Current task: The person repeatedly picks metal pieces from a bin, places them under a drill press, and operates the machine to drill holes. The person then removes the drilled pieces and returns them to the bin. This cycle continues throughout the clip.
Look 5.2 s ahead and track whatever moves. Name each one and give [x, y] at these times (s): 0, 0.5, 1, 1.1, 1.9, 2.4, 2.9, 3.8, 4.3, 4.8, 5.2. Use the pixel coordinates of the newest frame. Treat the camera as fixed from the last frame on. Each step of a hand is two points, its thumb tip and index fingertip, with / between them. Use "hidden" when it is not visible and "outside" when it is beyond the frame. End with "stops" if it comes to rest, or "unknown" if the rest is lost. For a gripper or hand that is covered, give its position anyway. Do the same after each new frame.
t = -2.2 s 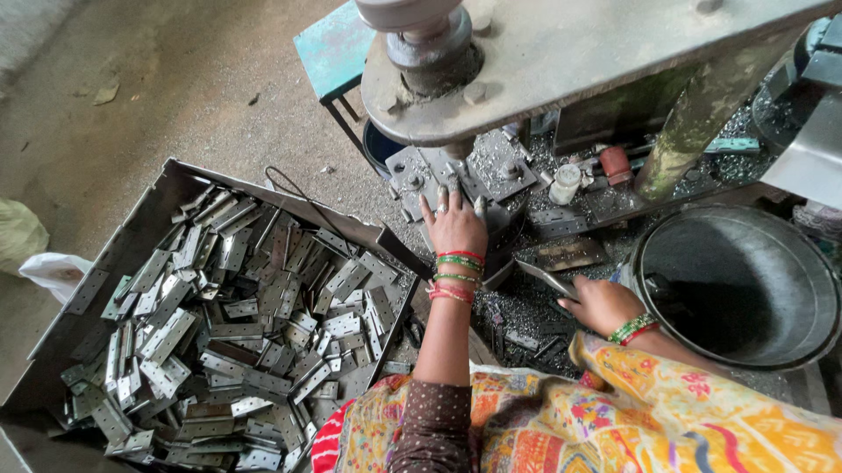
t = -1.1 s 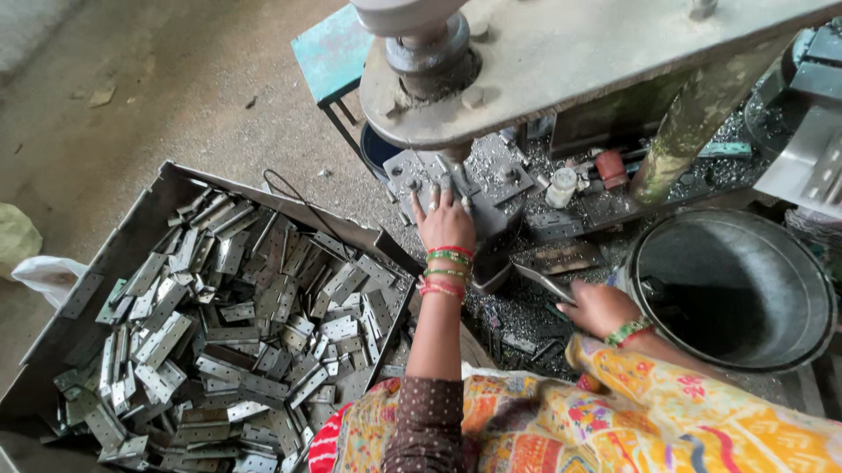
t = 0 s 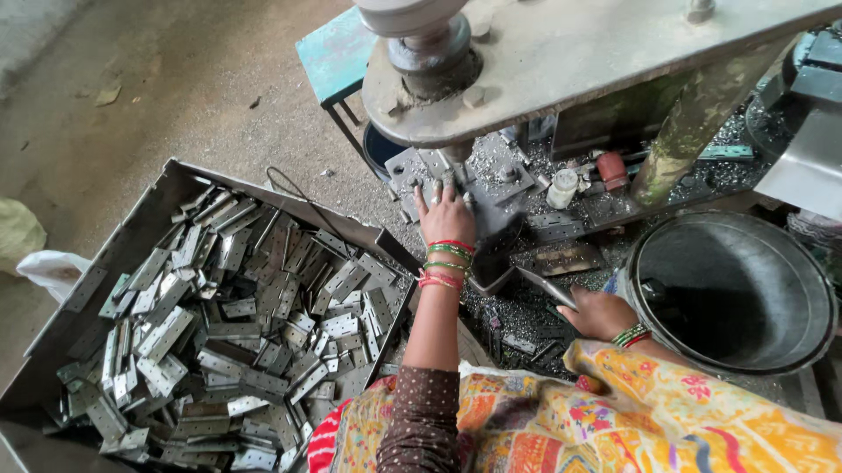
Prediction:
metal drill press lever: [546, 285] [549, 272] [553, 269] [553, 267] [541, 268] [537, 267] [538, 272] [537, 269] [539, 266] [540, 272] [547, 285]
steel hinge with holes: hidden hidden [347, 259] [345, 256] [355, 268] [357, 215] [477, 215] [464, 188] [453, 176] [448, 176] [447, 168]
left hand: [461, 200]/[457, 196] [368, 286]/[354, 280] [343, 269]/[334, 248] [345, 269]/[336, 249] [356, 284]/[347, 275] [369, 230]/[360, 221] [500, 248]/[474, 227] [484, 216]/[467, 206] [472, 205]/[465, 202] [471, 201]/[463, 203] [465, 204]/[461, 203]
right hand: [562, 306]/[579, 299] [560, 299]/[583, 288] [565, 292]/[587, 285] [566, 291]/[588, 284] [559, 294]/[577, 285] [555, 295]/[572, 282] [549, 296]/[570, 283] [556, 300]/[576, 290] [557, 295]/[577, 285] [557, 299]/[577, 287] [555, 313]/[573, 304]

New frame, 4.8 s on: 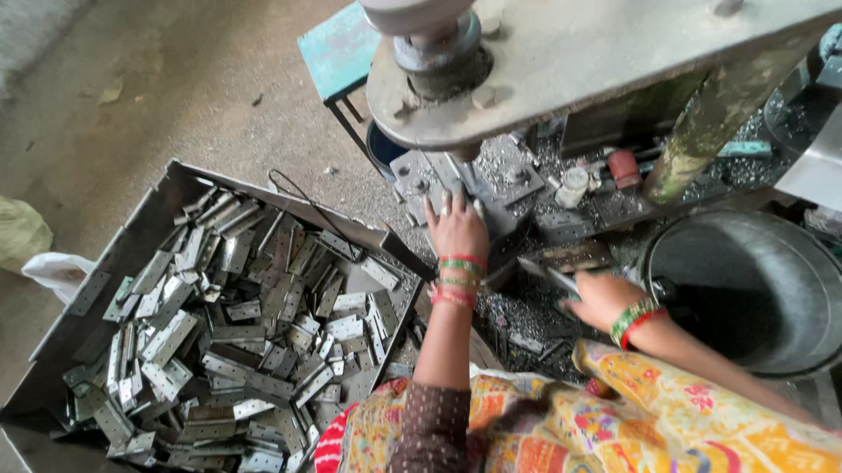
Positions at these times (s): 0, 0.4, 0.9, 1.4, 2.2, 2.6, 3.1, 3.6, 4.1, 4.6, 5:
steel hinge with holes: [453, 180] [452, 173] [509, 231] [457, 210] [477, 196] [477, 197] [471, 194] [470, 182] stops
left hand: [476, 205]/[469, 207] [470, 208]/[466, 206] [513, 264]/[506, 252] [474, 219]/[446, 203] [498, 229]/[482, 219] [496, 228]/[481, 221] [488, 222]/[481, 217] [485, 227]/[479, 216] [487, 216]/[473, 209] [492, 217]/[481, 210] [483, 213]/[476, 210]
right hand: [566, 303]/[586, 290] [564, 317]/[583, 307] [563, 262]/[585, 239] [561, 270]/[582, 246] [571, 318]/[584, 297] [568, 308]/[583, 290] [566, 308]/[588, 294] [562, 298]/[583, 283] [569, 305]/[589, 294] [567, 303]/[587, 290] [569, 300]/[581, 283]

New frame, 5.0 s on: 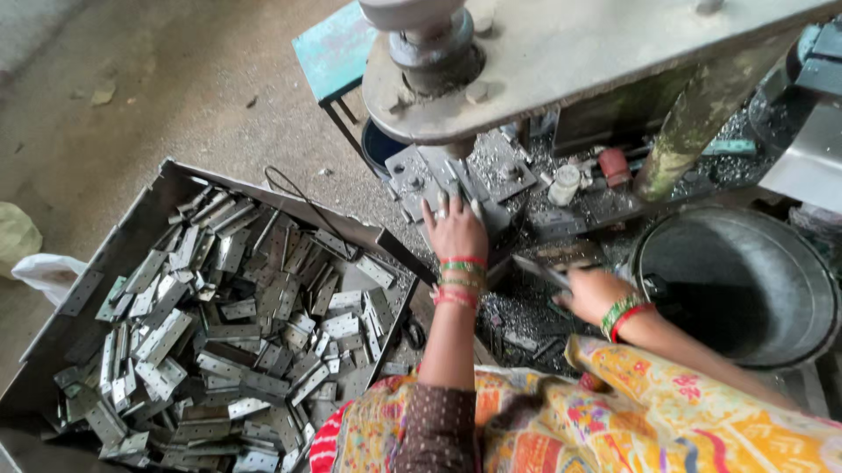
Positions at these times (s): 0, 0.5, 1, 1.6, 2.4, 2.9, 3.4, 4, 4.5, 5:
steel hinge with holes: [455, 181] [448, 183] [440, 169] [440, 169] [440, 169] [440, 169] [440, 169] hidden hidden hidden
steel hinge with holes: hidden hidden hidden [350, 275] [373, 253] [464, 228] [460, 198] [449, 187] [443, 182] [441, 177]
left hand: [473, 211]/[466, 209] [471, 213]/[465, 208] [452, 231]/[448, 218] [350, 293]/[364, 275] [380, 264]/[386, 250] [480, 256]/[454, 226] [486, 222]/[461, 218] [475, 218]/[465, 217] [462, 209]/[455, 207] [463, 204]/[458, 205]
right hand: [558, 296]/[570, 279] [554, 304]/[573, 292] [562, 307]/[583, 298] [560, 299]/[579, 287] [549, 296]/[562, 280] [544, 302]/[566, 284] [555, 301]/[565, 279] [556, 309]/[571, 302] [552, 305]/[563, 284] [555, 301]/[571, 286]

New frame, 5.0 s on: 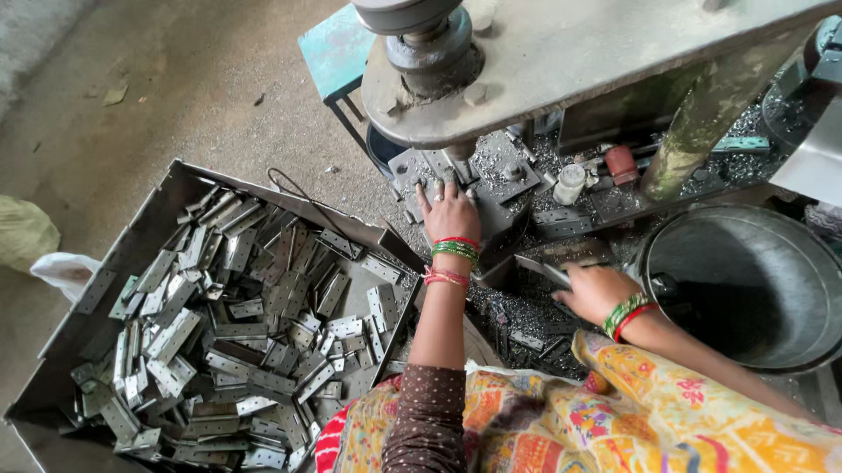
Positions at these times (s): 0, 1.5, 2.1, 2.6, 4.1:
steel hinge with holes: [447, 171] [476, 210] [465, 191] [455, 181] [447, 161]
left hand: [469, 199]/[464, 199] [490, 236]/[466, 219] [490, 218]/[472, 215] [478, 217]/[471, 216] [389, 283]/[384, 260]
right hand: [561, 298]/[578, 282] [547, 269]/[567, 242] [564, 314]/[578, 293] [562, 312]/[576, 302] [564, 295]/[588, 286]

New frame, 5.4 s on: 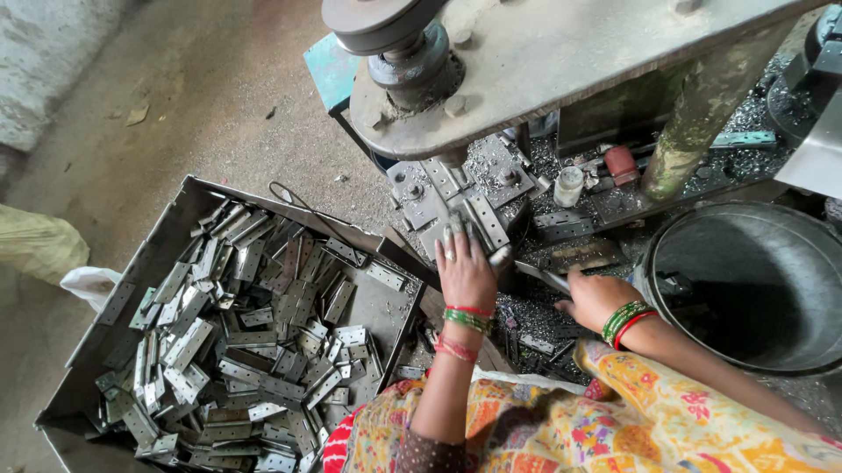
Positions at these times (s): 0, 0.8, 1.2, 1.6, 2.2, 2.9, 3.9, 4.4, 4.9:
metal drill press lever: [542, 275] [555, 285] [557, 289] [544, 273] [552, 284] [535, 268] [542, 276] stops
steel hinge with holes: [478, 223] [466, 197] [453, 190] [447, 185] [443, 180] [496, 233] [468, 204] [455, 192] [450, 183]
left hand: [490, 260]/[468, 234] [491, 228]/[471, 222] [474, 219]/[465, 213] [468, 212]/[463, 214] [467, 210]/[461, 210] [496, 267]/[491, 255] [492, 226]/[471, 224] [479, 224]/[469, 217] [468, 215]/[464, 215]
right hand: [559, 305]/[581, 284] [572, 314]/[589, 307] [572, 313]/[589, 307] [563, 300]/[585, 290] [567, 309]/[588, 298] [551, 274]/[570, 245] [554, 294]/[567, 266] [563, 307]/[583, 287] [563, 305]/[584, 290]

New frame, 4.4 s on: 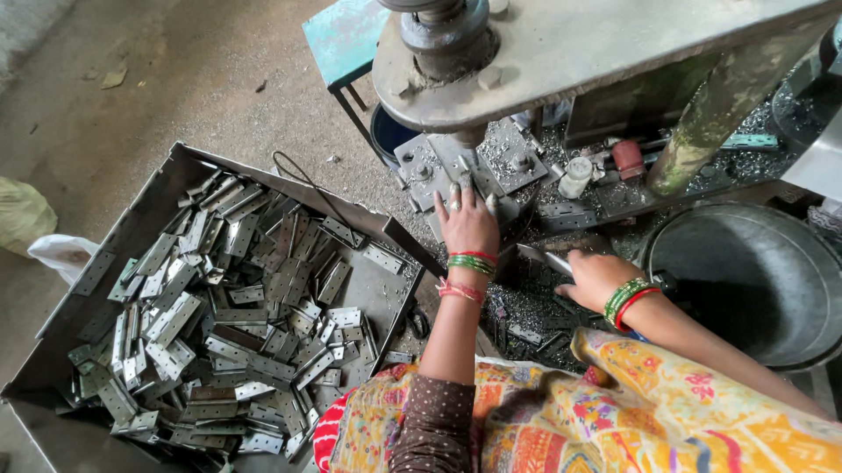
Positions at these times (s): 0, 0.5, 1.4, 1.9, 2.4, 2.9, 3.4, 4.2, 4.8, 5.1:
metal drill press lever: [546, 258] [548, 259] [561, 271] [561, 266] [554, 265] [550, 262] [550, 265] [549, 263] [551, 264] [562, 272]
steel hinge with holes: [466, 173] [461, 164] [456, 154] [456, 154] [456, 154] [456, 154] [456, 154] [456, 154] hidden hidden
steel hinge with holes: hidden hidden [341, 307] [347, 314] [385, 252] [462, 201] [485, 218] [480, 188] [466, 181] [462, 167]
left hand: [488, 207]/[477, 200] [478, 198]/[472, 198] [473, 216]/[471, 208] [383, 322]/[363, 322] [389, 271]/[371, 238] [454, 223]/[454, 195] [508, 247]/[484, 232] [504, 217]/[485, 213] [490, 210]/[485, 207] [488, 206]/[481, 201]
right hand: [565, 295]/[586, 276] [565, 293]/[587, 280] [572, 305]/[595, 300] [571, 292]/[600, 285] [568, 291]/[589, 282] [565, 290]/[585, 277] [564, 296]/[590, 280] [565, 293]/[589, 284] [572, 295]/[594, 285] [573, 309]/[589, 299]

